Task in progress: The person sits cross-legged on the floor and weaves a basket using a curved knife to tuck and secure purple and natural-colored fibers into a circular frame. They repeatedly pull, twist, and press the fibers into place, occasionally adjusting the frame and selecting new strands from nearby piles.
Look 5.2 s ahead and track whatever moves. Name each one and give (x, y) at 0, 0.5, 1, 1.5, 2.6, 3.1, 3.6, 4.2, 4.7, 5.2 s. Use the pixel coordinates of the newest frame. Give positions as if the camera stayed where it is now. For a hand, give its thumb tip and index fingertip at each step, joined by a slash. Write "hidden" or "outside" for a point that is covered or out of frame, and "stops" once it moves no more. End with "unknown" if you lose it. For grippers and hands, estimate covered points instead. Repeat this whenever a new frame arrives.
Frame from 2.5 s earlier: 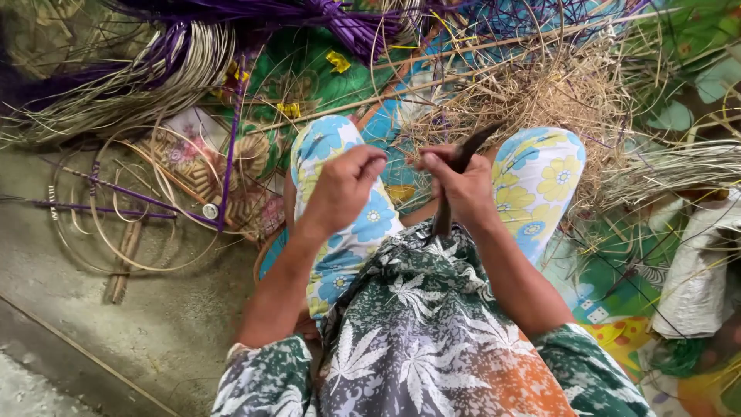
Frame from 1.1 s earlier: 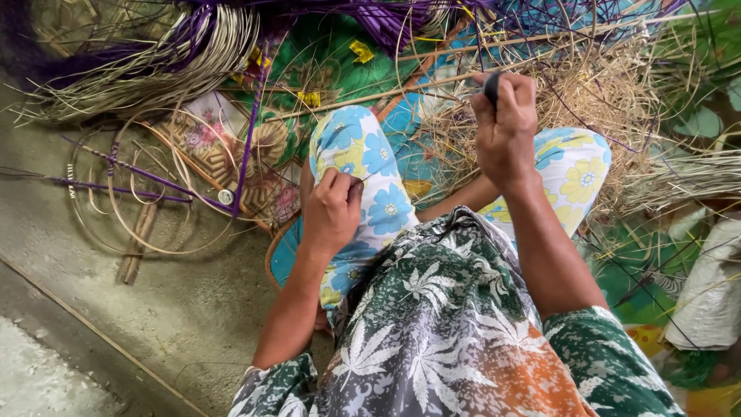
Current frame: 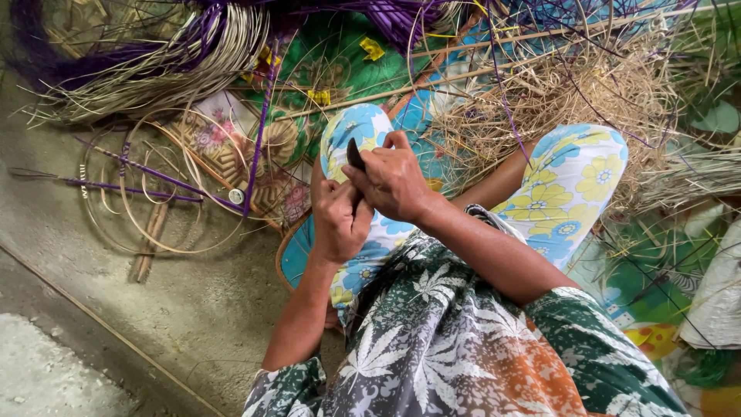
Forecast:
dark curved knife: (357, 160) (417, 94) (331, 191) (369, 122) (369, 153) (432, 79) (338, 184) (417, 90) (394, 113) (411, 95)
thin purple fiber strand: (361, 192) (396, 183) (339, 226) (363, 213) (374, 193) (387, 192) (342, 216) (368, 193) (382, 162) (397, 152)
left hand: (369, 192)/(363, 209) (371, 238)/(361, 255) (351, 223)/(346, 243) (349, 269)/(340, 288) (369, 195)/(371, 203) (349, 258)/(352, 258) (343, 221)/(346, 226) (321, 266)/(323, 269) (351, 184)/(355, 155) (386, 172)/(392, 178)
right hand: (345, 168)/(370, 176) (403, 98)/(409, 100) (324, 205)/(343, 204) (360, 133)/(374, 146) (364, 155)/(378, 162) (420, 82)/(435, 102) (331, 190)/(349, 200) (401, 93)/(412, 107) (380, 114)/(397, 131) (398, 98)/(411, 114)

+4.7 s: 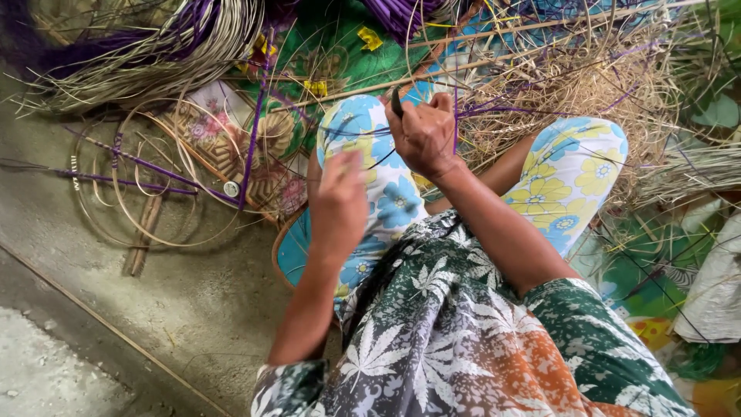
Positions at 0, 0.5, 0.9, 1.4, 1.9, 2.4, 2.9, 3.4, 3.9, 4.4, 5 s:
dark curved knife: (397, 107) (415, 88) (488, 34) (342, 145) (384, 94) (450, 66) (471, 121) (485, 117) (418, 127) (450, 103) (360, 164)
thin purple fiber strand: (384, 156) (400, 146) (389, 156) (340, 186) (350, 187) (327, 205) (443, 155) (404, 213) (411, 164) (428, 171) (363, 198)
left hand: (354, 179)/(358, 149) (390, 167)/(395, 172) (316, 233)/(324, 233) (348, 191)/(347, 191) (318, 241)/(323, 242) (216, 298)/(226, 292) (438, 154)/(437, 152) (403, 80)/(404, 90) (412, 163)/(414, 169) (404, 206)/(404, 209) (372, 196)/(375, 204)
right hand: (384, 107)/(400, 124) (401, 91)/(414, 107) (476, 31)/(478, 47) (329, 160)/(351, 170) (366, 101)/(383, 117) (436, 70)/(440, 71) (451, 123)/(460, 140) (468, 124)/(480, 137) (407, 133)/(426, 138) (440, 110)/(453, 117) (354, 171)/(371, 176)

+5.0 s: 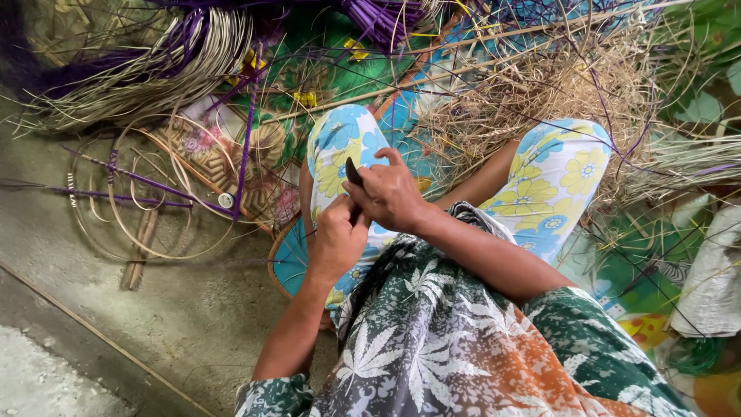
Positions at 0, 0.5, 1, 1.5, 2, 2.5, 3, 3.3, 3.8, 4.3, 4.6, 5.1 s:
dark curved knife: (353, 175) (394, 119) (383, 128) (349, 159) (428, 77) (356, 179) (386, 131) (432, 98) (445, 146) (486, 146) (546, 121) (651, 104)
thin purple fiber strand: (357, 208) (370, 204) (368, 188) (359, 197) (362, 195) (358, 209) (370, 210) (356, 215) (433, 177) (467, 197) (483, 207) (506, 207)
left hand: (366, 206)/(369, 214) (348, 253)/(349, 256) (157, 253)/(108, 247) (362, 204)/(362, 205) (291, 286)/(298, 284) (365, 210)/(363, 213) (350, 255)/(352, 261) (270, 304)/(278, 308) (429, 192)/(435, 192) (461, 216)/(456, 218) (448, 240)/(447, 243) (400, 268)/(403, 275)
right hand: (347, 182)/(364, 187) (382, 127)/(394, 139) (377, 131)/(389, 144) (342, 163)/(358, 167) (413, 81)/(426, 95) (348, 184)/(362, 191) (377, 139)/(390, 147) (425, 104)/(433, 118) (438, 151)/(451, 162) (478, 150)/(488, 163) (534, 122)/(540, 141) (643, 93)/(644, 120)

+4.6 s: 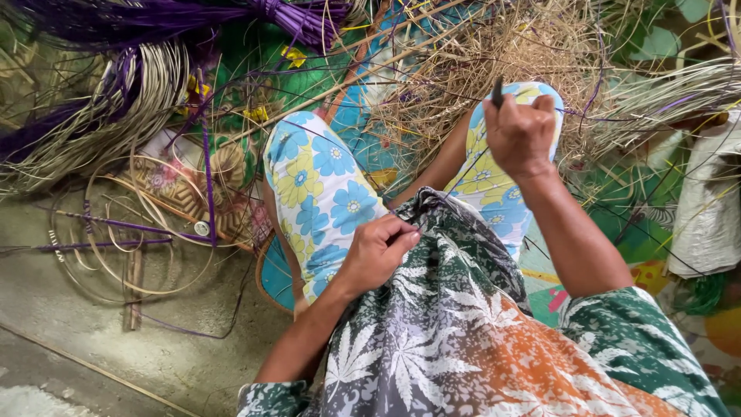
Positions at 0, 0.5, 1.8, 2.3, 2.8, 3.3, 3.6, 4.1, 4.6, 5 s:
dark curved knife: (498, 96) (606, 57) (611, 78) (572, 153) (713, 181) (639, 160) (498, 153) (693, 147) (668, 152) (540, 154)
thin purple fiber strand: (454, 193) (479, 189) (458, 175) (474, 183) (503, 187) (496, 190) (476, 200) stops
thin purple fiber strand: hidden hidden hidden hidden hidden (283, 71) (409, 140) (417, 150) (497, 137) (461, 161)
left hand: (417, 236)/(418, 238) (376, 271)/(381, 277) (372, 241)/(372, 248) (323, 235)/(323, 231) (291, 108)/(293, 103) (257, 67)/(263, 70) (369, 134)/(371, 132) (208, 174)/(211, 173) (373, 137)/(378, 138) (428, 167)/(426, 166)
right hand: (486, 99)/(497, 117) (595, 46)/(602, 73) (598, 68)/(583, 78) (535, 161)/(551, 157) (673, 179)/(701, 161) (592, 168)/(600, 161) (465, 150)/(462, 135) (682, 91)/(695, 69) (630, 137)/(628, 129) (496, 161)/(505, 168)

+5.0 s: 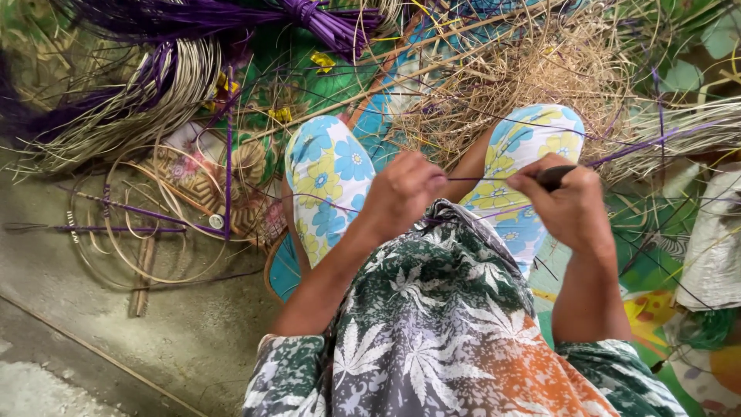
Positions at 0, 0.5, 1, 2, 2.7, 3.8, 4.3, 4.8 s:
dark curved knife: (553, 177) (561, 159) (478, 166) (590, 117) (438, 168) (461, 129) (508, 119) (600, 104)
thin purple fiber strand: (475, 178) (489, 151) (457, 177) (501, 191) (424, 199) (444, 164) (468, 177) (488, 167)
left hand: (442, 181)/(439, 180) (443, 185)/(434, 184) (468, 194)/(456, 190) (433, 242)/(414, 254) (437, 205)/(425, 225) (435, 181)/(446, 165) (444, 203)/(442, 207) (407, 226)/(404, 234)
right hand: (509, 181)/(518, 188) (539, 153)/(536, 160) (457, 167)/(475, 181) (578, 106)/(584, 126) (421, 172)/(438, 188) (446, 134)/(465, 140) (489, 113)/(500, 128) (590, 92)/(577, 107)

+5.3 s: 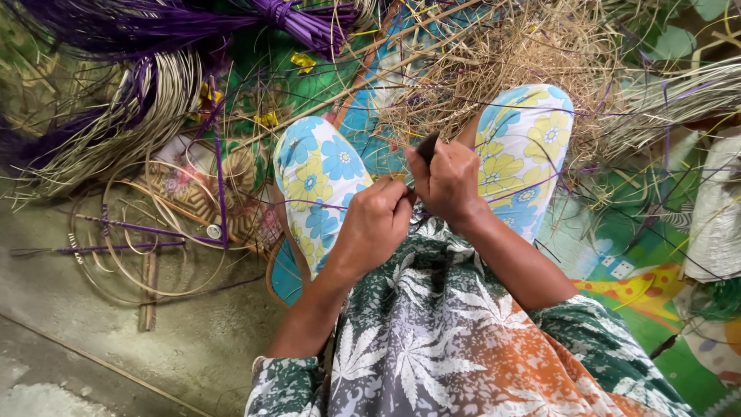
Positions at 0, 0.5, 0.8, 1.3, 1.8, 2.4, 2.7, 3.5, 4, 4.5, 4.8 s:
dark curved knife: (426, 151) (501, 86) (432, 113) (391, 149) (516, 73) (385, 162) (431, 112) (375, 163) (416, 130) (510, 76) (375, 179)
thin purple fiber strand: (411, 189) (395, 189) (395, 188) (392, 180) (435, 186) (384, 206) (395, 200) (371, 204) (408, 193) (428, 179) (374, 211)
left hand: (404, 195)/(408, 205) (320, 258)/(321, 264) (197, 219)/(170, 212) (400, 188)/(400, 198) (364, 251)/(362, 257) (385, 214)/(384, 220) (364, 249)/(363, 256) (337, 210)/(343, 201) (396, 213)/(393, 215) (360, 241)/(360, 249) (386, 217)/(386, 225)
right hand: (411, 152)/(427, 164) (482, 82)/(493, 99) (421, 116)/(437, 128) (385, 156)/(398, 157) (498, 81)/(514, 92) (377, 167)/(391, 169) (419, 115)/(430, 125) (368, 169)/(382, 170) (406, 140)/(420, 143) (490, 83)/(501, 105) (367, 190)/(386, 198)

